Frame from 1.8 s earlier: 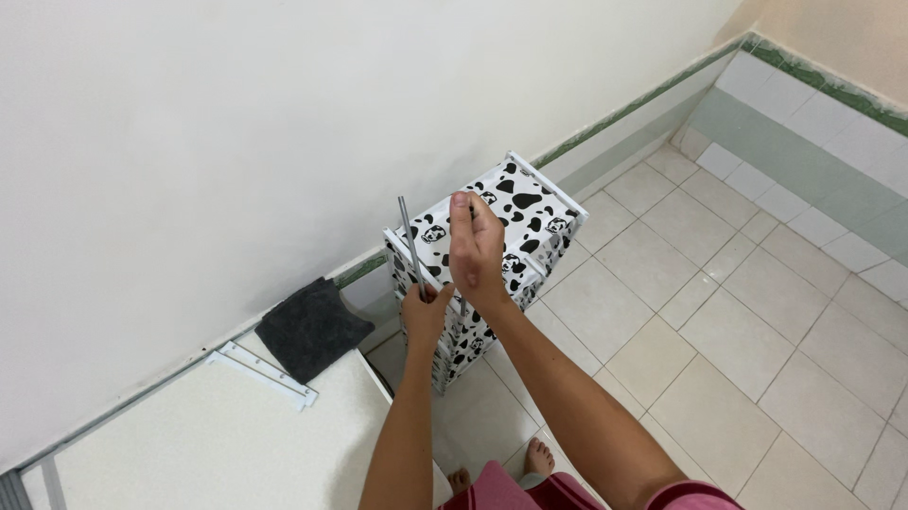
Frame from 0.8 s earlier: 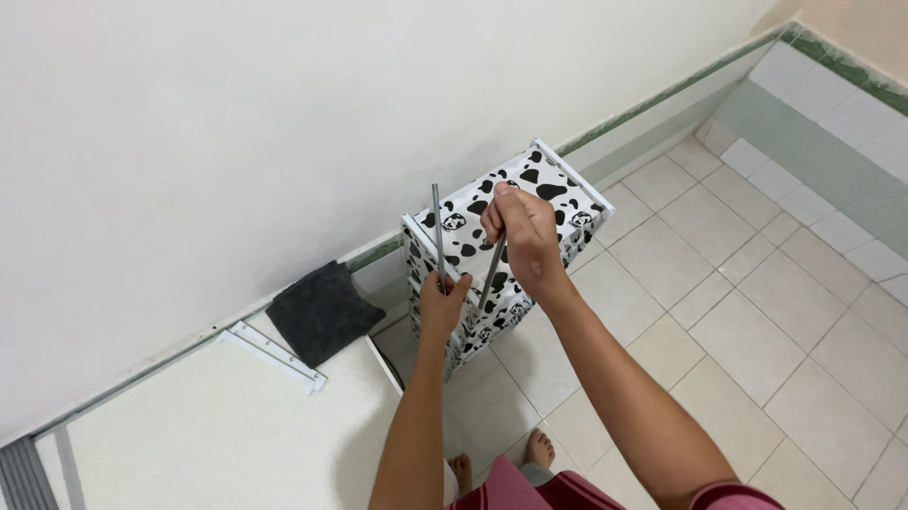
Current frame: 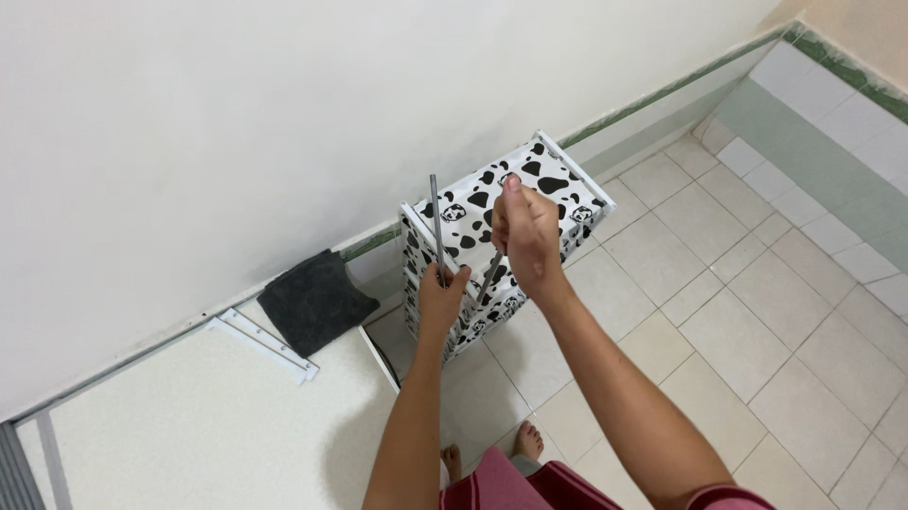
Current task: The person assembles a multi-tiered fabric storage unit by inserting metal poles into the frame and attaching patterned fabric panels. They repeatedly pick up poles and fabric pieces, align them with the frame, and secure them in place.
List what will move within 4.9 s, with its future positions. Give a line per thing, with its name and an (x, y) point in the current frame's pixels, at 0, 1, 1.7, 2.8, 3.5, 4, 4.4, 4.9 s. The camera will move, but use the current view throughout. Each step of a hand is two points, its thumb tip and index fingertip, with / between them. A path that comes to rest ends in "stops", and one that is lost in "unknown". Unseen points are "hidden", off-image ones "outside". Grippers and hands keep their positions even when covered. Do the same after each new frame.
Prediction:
gray metal pole: (494, 266) (485, 275) (519, 251) stops
gray metal pole: (437, 227) (443, 232) (477, 89) (428, 123) (419, 126) (423, 117) (420, 131) (412, 128)
left hand: (468, 268)/(452, 283) (459, 266)/(449, 287) (414, 199)/(392, 174) (425, 215)/(401, 209) (430, 213)/(403, 207) (434, 211)/(406, 204) (429, 212)/(401, 207) (402, 240)/(376, 236)
right hand: (514, 179)/(514, 224) (518, 187)/(514, 231) (486, 33)/(465, 51) (420, 65)/(429, 106) (391, 73)/(418, 107) (374, 71)/(418, 90) (370, 85)/(417, 98) (431, 42)/outside

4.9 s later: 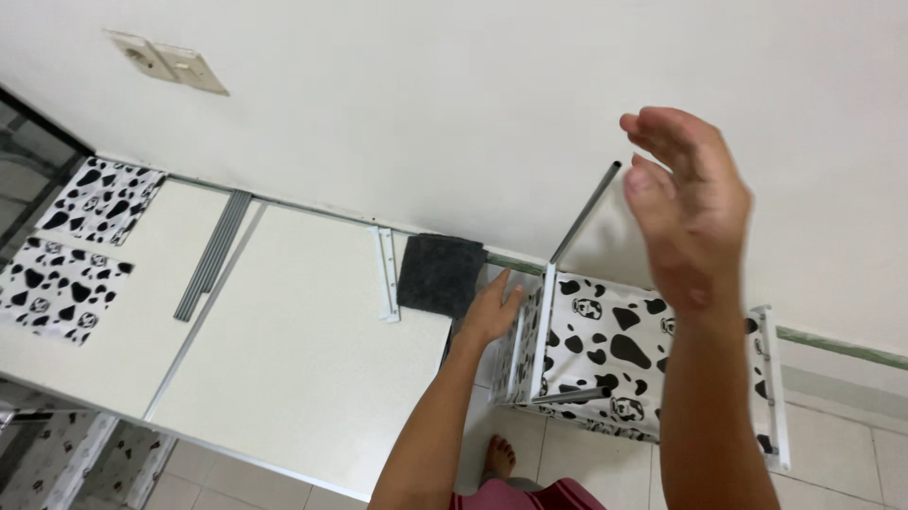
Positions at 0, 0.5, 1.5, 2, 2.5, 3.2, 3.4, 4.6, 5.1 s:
cow-print fabric panel: (102, 200) (102, 200) (102, 200) (102, 200) (95, 187) (63, 141) (145, 180) (544, 492) (657, 242)
left hand: (520, 287)/(506, 266) (383, 333)/(384, 337) (283, 367)/(289, 365) (181, 340)/(183, 340) (90, 232)/(93, 230) (30, 183)/(39, 190) (67, 201)/(75, 198) (455, 448)/(493, 418) (554, 178)/(574, 163)
right hand: (632, 160)/(647, 107) (397, 281)/(406, 281) (395, 325)/(410, 323) (305, 292)/(315, 311) (133, 248)/(125, 257) (130, 217)/(140, 225) (145, 204)/(168, 215) outside (655, 362)/(663, 353)

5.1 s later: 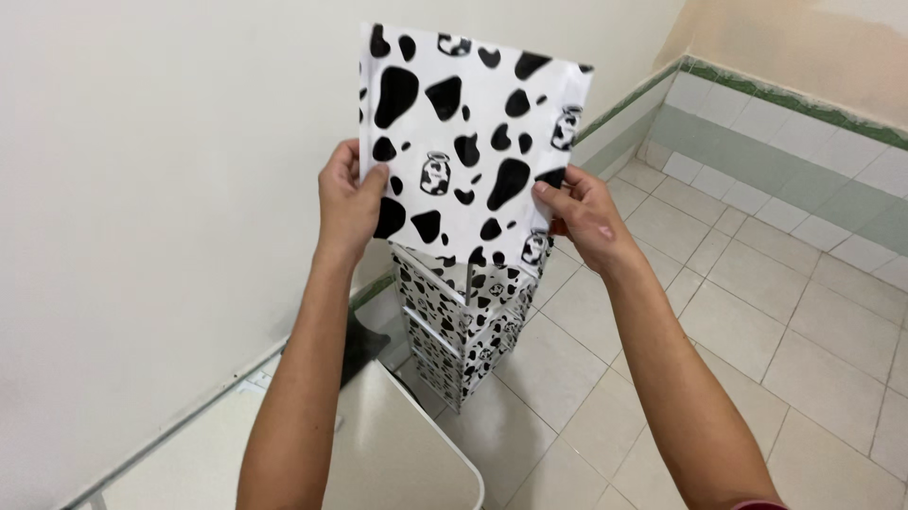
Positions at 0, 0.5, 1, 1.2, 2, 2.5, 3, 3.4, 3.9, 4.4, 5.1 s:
cow-print fabric panel: (465, 144) (479, 116) (469, 122) (471, 120) (476, 115) (465, 106) (493, 124) (503, 118) (502, 120) (503, 123) (504, 130)
left hand: (383, 163)/(383, 146) (399, 114)/(404, 93) (390, 116)/(392, 88) (391, 113)/(393, 86) (390, 109)/(393, 79) (381, 103)/(387, 83) (410, 83)/(422, 67) (408, 81)/(427, 63) (405, 113)/(421, 98) (403, 164)/(407, 144) (409, 162)/(416, 153)
right hand: (536, 185)/(531, 184) (532, 178)/(531, 182) (534, 175)/(530, 184) (535, 175)/(531, 185) (536, 177)/(530, 182) (532, 182)/(549, 145) outside outside outside outside (438, 4)/outside

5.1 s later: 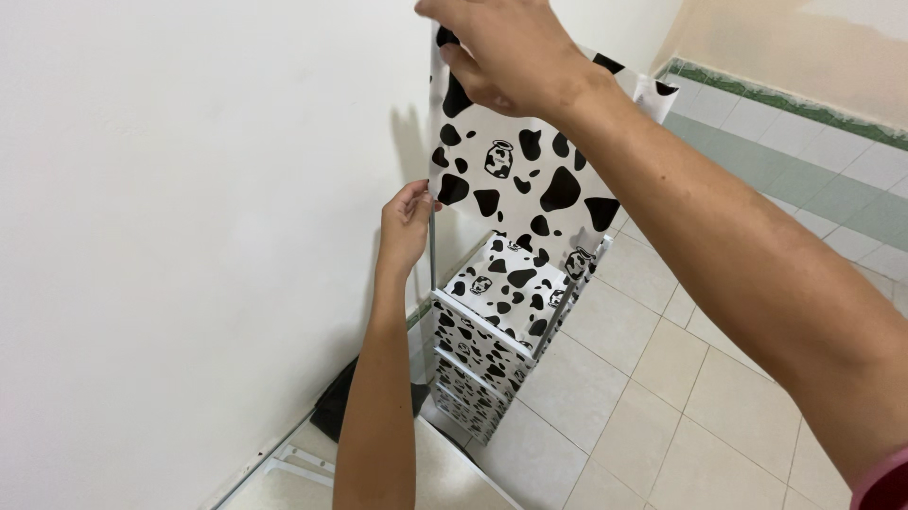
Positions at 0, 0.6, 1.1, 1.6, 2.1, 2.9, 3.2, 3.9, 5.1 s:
cow-print fabric panel: (532, 156) (510, 156) (496, 216) (491, 271) (492, 281) (471, 265) stops
left hand: (428, 196)/(433, 185) (422, 204)/(428, 193) (420, 235)/(427, 226) (423, 280)/(427, 273) (425, 286)/(426, 278) outside outside outside outside
right hand: (456, 42)/(434, 13) (560, 254)/(565, 272) (544, 299)/(547, 304) (537, 343)/(547, 351) (537, 352)/(546, 358) (515, 483)/(531, 499) outside outside outside

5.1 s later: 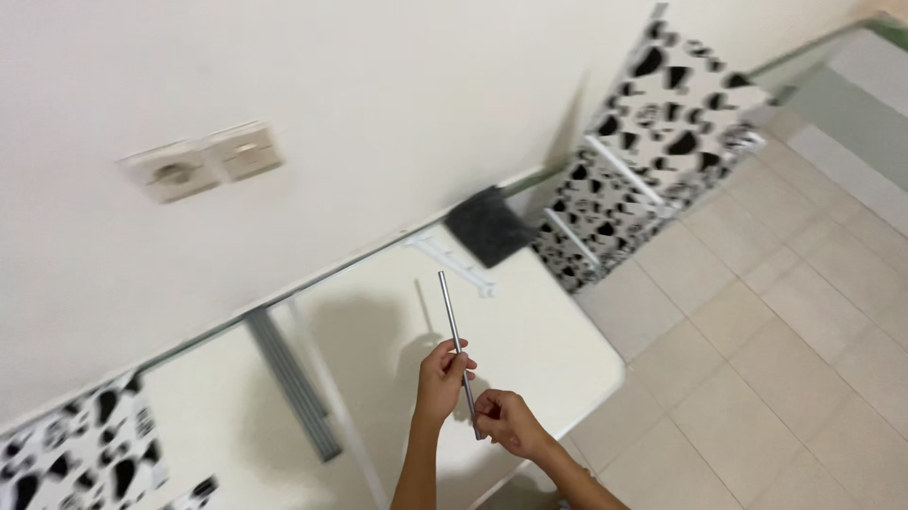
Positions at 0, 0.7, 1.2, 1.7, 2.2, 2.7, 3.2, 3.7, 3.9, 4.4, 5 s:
gray metal pole: (460, 354) (824, 187) (850, 41) (748, 15) (734, 4) (738, 1) (733, 4) stops
left hand: (463, 355)/(467, 344) (767, 230)/(763, 225) (714, 120)/(710, 113) (702, 95)/(668, 84) (688, 107)/(659, 93) (684, 108)/(657, 93) (686, 105)/(660, 88) (686, 105)/(660, 87) (687, 105)/(660, 89) (704, 101)/(697, 106) (592, 320)/(605, 326)
right hand: (477, 419)/(480, 420) (888, 154)/(879, 147) (892, 6)/(884, 10) outside outside outside outside outside/(726, 8) outside/(723, 6) (704, 98)/(701, 105) (594, 317)/(601, 326)

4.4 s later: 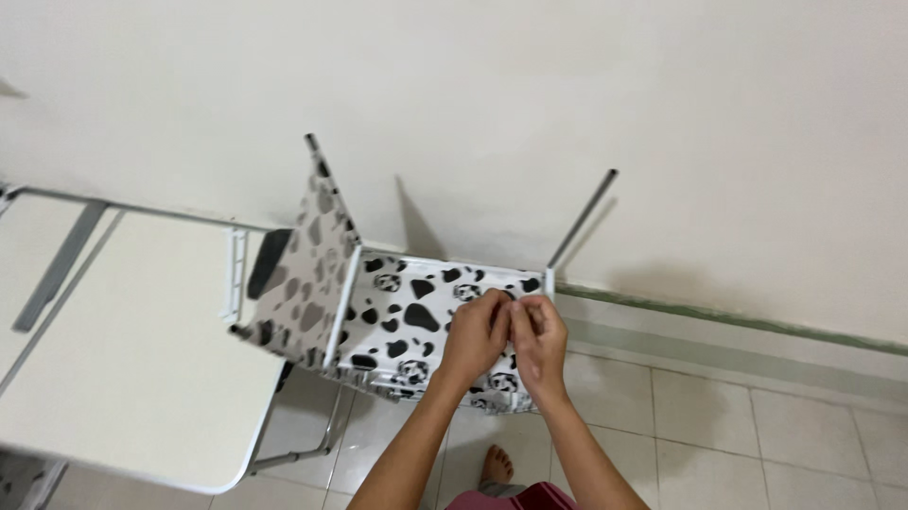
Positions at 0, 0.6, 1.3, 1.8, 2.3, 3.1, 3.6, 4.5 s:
gray metal pole: hidden hidden (54, 222) (54, 222) (68, 232) (96, 239) (152, 336) (613, 442)
left hand: (508, 307)/(506, 308) (165, 404)/(181, 422) (66, 341)/(76, 334) (77, 290)/(78, 280) (91, 286)/(78, 286) (105, 295)/(109, 298) (191, 394)/(193, 389) (504, 422)/(515, 400)
right hand: (517, 306)/(515, 311) (184, 405)/(187, 420) (112, 336)/(127, 340) (163, 379)/(175, 383) (168, 385)/(179, 389) (155, 363)/(162, 375) (188, 327)/(204, 316) (643, 430)/(668, 438)

